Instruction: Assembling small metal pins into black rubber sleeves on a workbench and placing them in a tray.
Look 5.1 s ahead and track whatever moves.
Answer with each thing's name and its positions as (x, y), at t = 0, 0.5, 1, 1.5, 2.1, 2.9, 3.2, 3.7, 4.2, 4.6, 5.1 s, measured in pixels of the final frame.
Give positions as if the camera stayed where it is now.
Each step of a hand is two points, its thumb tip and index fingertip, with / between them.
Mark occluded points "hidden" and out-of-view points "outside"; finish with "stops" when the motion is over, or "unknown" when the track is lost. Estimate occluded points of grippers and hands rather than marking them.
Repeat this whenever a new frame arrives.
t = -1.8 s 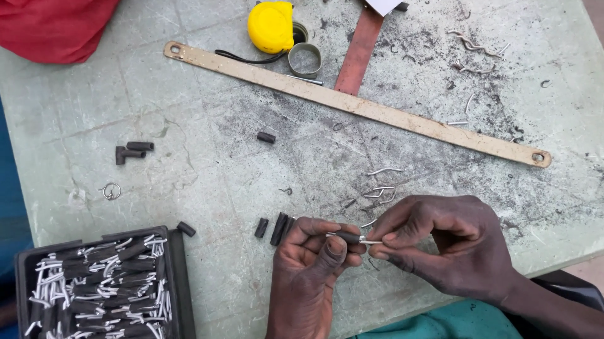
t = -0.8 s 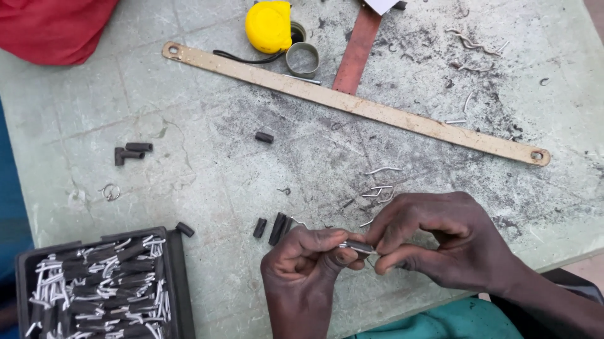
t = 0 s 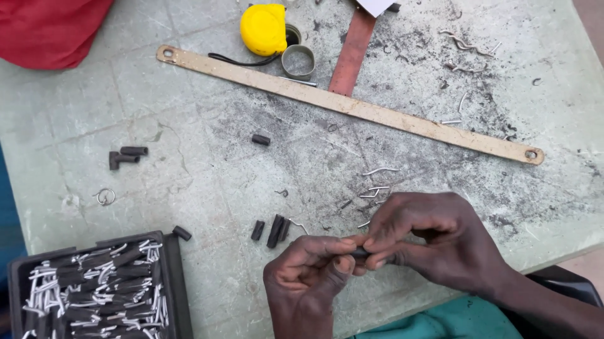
black rubber sleeve with metal pins: (359, 252) (353, 245) (368, 258) (358, 241) outside hidden hidden hidden hidden hidden hidden
left hand: (351, 255)/(351, 247) (344, 246)/(345, 235) (366, 261)/(368, 248) (344, 252)/(341, 255) (279, 247)/(271, 221) (307, 247)/(289, 229) (269, 230)/(260, 213) (229, 219)/(222, 201) (211, 227)/(200, 204) (278, 242)/(266, 218) (274, 245)/(269, 233)
right hand: (370, 260)/(373, 254) (357, 268)/(358, 238) (392, 262)/(378, 260) (372, 241)/(374, 241) outside outside (161, 235)/(145, 228) (391, 178)/(379, 163) (379, 186)/(380, 179) (388, 179)/(384, 172) (398, 173)/(393, 170)

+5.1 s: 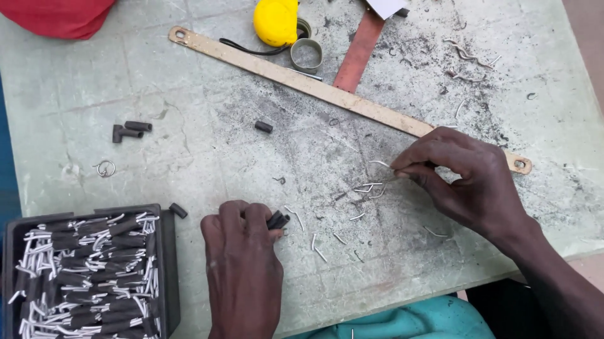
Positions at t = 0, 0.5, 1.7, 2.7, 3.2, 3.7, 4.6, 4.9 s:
long black rubber sleeve: (274, 219) (272, 217) (269, 253) (321, 242) (341, 232) (334, 236) (304, 225) (320, 234)
short black rubber sleeve: (281, 222) (288, 214) (287, 206) stops
left hand: (272, 232)/(269, 219) (274, 222)/(268, 213) (269, 259)/(269, 248) (319, 246)/(321, 233) (342, 236)/(344, 226) (331, 237)/(333, 229) (301, 227)/(304, 215) (315, 235)/(318, 224)
right hand: (398, 170)/(393, 167) (403, 168)/(397, 163) (316, 217)/(296, 208) (347, 232)/(338, 231) (364, 226)/(355, 211) (357, 226)/(350, 227) (356, 228)/(349, 223) (348, 232)/(352, 224)

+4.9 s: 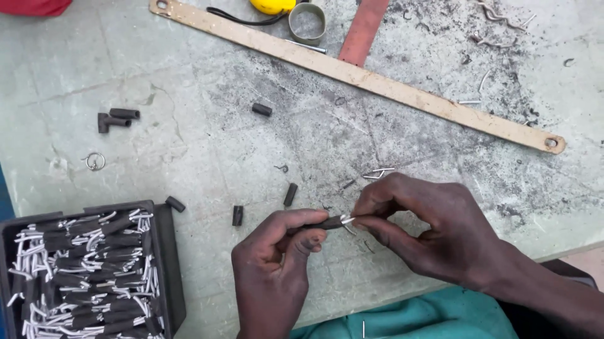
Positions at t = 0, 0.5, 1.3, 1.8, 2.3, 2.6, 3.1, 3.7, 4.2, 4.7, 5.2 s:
long black rubber sleeve: (327, 223) (331, 229) (335, 231) (342, 231) (346, 233) (344, 239) (350, 241) (327, 227) (328, 234) (331, 230) (328, 227)
left hand: (321, 226)/(324, 213) (319, 229)/(326, 219) (320, 229)/(336, 218) (325, 235)/(339, 220) (331, 239)/(347, 221) (325, 240)/(343, 224) (331, 241)/(345, 222) (316, 229)/(325, 193) (316, 238)/(329, 192) (331, 240)/(325, 185) (324, 237)/(325, 188)
right hand: (358, 223)/(362, 214) (357, 228)/(381, 234) (359, 226)/(359, 223) (368, 217)/(366, 220) (380, 224)/(374, 220) (362, 234)/(363, 233) (364, 242)/(367, 240) (351, 242)/(356, 237) (350, 254)/(353, 250) (354, 247)/(343, 234) (349, 229)/(349, 230)

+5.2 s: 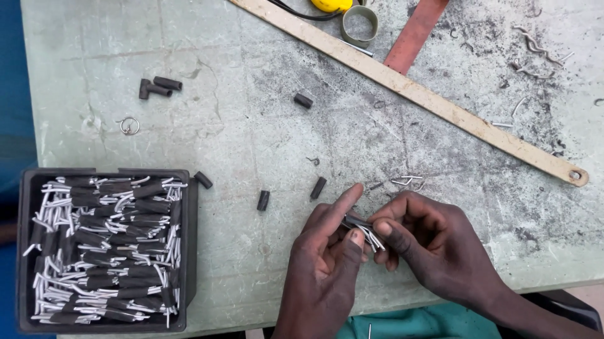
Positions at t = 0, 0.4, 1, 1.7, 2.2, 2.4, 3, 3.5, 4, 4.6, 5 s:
long black rubber sleeve: (358, 223) (357, 228) (327, 207) (339, 216) (351, 223) (350, 221) (348, 226) (352, 223) (321, 202) (353, 213) (356, 217)
left hand: (359, 231)/(361, 184) (358, 232)/(359, 183) (328, 214)/(324, 169) (338, 219)/(336, 175) (351, 225)/(358, 183) (350, 225)/(358, 183) (345, 225)/(351, 184) (357, 225)/(369, 207) (321, 206)/(320, 190) (348, 220)/(352, 195) (354, 225)/(359, 200)
right hand: (378, 228)/(374, 231) (383, 249)/(369, 228) (381, 247)/(369, 235) (366, 232)/(370, 230) (374, 241)/(369, 227) (373, 239)/(370, 228) (369, 251)/(367, 230) (376, 244)/(377, 226) (356, 229)/(346, 220) (379, 223)/(385, 214) (367, 229)/(380, 226)

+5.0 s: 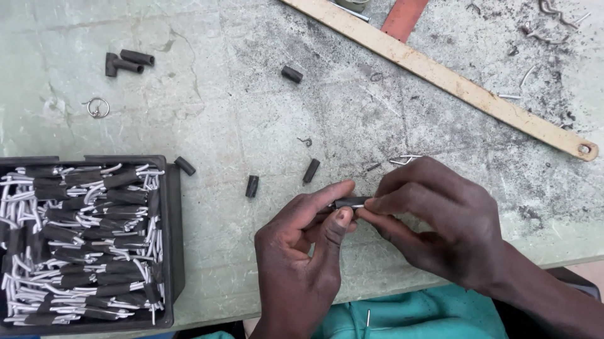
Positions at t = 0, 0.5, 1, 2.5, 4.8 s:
long black rubber sleeve: (351, 202) (350, 208) (360, 216) (375, 222) outside
left hand: (349, 211)/(354, 183) (351, 214)/(357, 193) (355, 219)/(359, 218) (362, 223)/(363, 232) outside
right hand: (363, 214)/(378, 211) (370, 213)/(369, 206) (381, 221)/(374, 223) (379, 229)/(365, 215) unknown

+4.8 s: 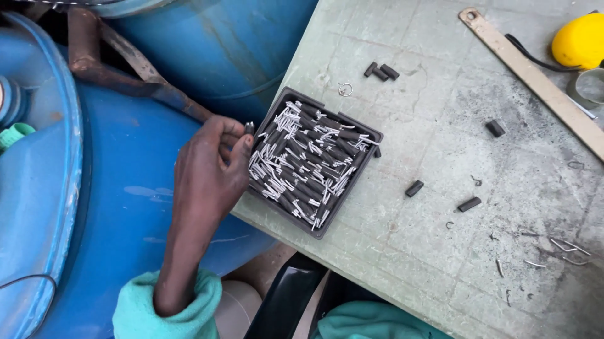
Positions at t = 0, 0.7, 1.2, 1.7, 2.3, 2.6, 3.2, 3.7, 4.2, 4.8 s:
small bunch of bent metal pins: (569, 249) (569, 249) (569, 249) (588, 256) outside outside outside outside hidden hidden
bent metal pin: (535, 264) (535, 264) (535, 264) (535, 264) (525, 260) (520, 259) (508, 267) (498, 274) (431, 244) hidden
left hand: (251, 140)/(247, 138) (276, 107)/(298, 95) (291, 139)/(302, 99) (512, 246)/(515, 242) (529, 260)/(536, 274) (522, 263)/(522, 259) (503, 259)/(520, 269) (519, 268)/(502, 274) (434, 221)/(446, 250) (443, 240)/(457, 250)

